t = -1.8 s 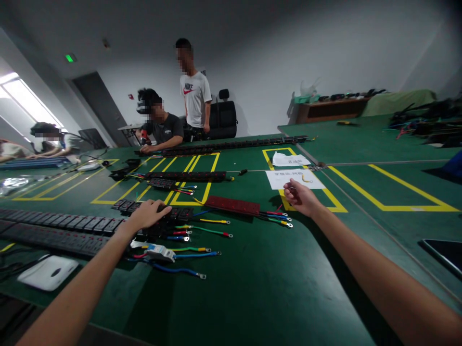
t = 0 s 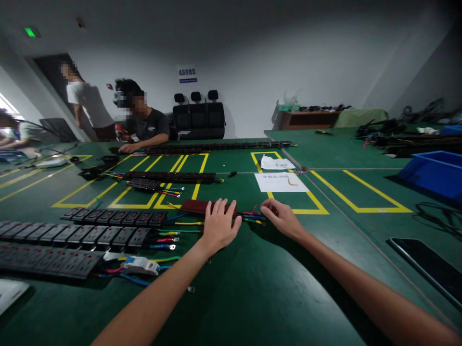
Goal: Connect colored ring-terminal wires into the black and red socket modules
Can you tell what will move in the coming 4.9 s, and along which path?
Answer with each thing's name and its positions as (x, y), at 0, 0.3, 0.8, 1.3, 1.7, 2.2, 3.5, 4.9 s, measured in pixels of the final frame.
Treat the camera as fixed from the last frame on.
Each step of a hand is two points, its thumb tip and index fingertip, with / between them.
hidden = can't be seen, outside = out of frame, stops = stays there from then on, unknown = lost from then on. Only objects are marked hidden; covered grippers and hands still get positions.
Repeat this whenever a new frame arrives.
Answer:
right hand: (261, 207)/(260, 210) (256, 216)/(256, 218) (258, 213)/(257, 214) (256, 219)/(257, 215) (255, 218)/(262, 220) (255, 219)/(258, 217) (255, 222)/(250, 219) (256, 222)/(250, 220)

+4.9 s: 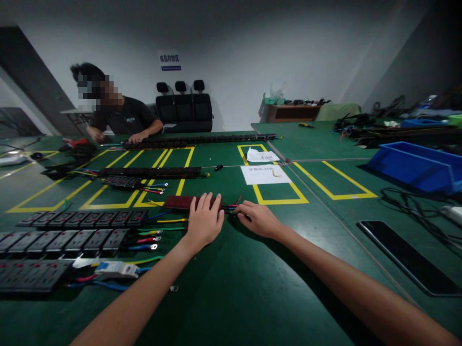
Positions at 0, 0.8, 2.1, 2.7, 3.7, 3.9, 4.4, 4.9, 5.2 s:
right hand: (241, 215)/(236, 214) (241, 216)/(235, 213) (241, 213)/(235, 211) (249, 197)/(249, 203) (243, 199)/(241, 202) (243, 199)/(242, 203) stops

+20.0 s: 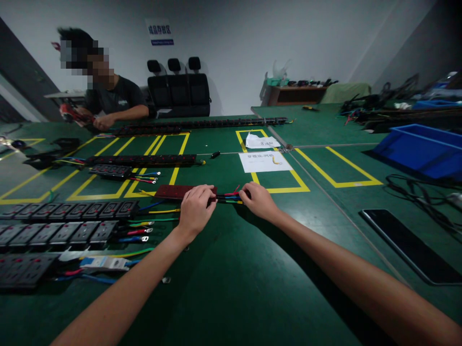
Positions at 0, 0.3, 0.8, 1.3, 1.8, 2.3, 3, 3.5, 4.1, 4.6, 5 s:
left hand: (214, 200)/(216, 198) (214, 200)/(216, 200) (213, 200)/(216, 196) (214, 200)/(215, 190) (217, 201)/(215, 190) (216, 199)/(214, 187) (216, 201)/(214, 198) (214, 200)/(214, 200) (214, 200)/(214, 199) (218, 199)/(216, 186) (216, 198)/(216, 185)
right hand: (241, 191)/(244, 198) (241, 191)/(245, 198) (241, 192)/(244, 198) (241, 192)/(244, 198) (240, 192)/(244, 198) (240, 192)/(245, 198) (240, 191)/(244, 198) (240, 192)/(244, 198) (240, 192)/(244, 199) (249, 183)/(253, 193) (242, 192)/(241, 194)

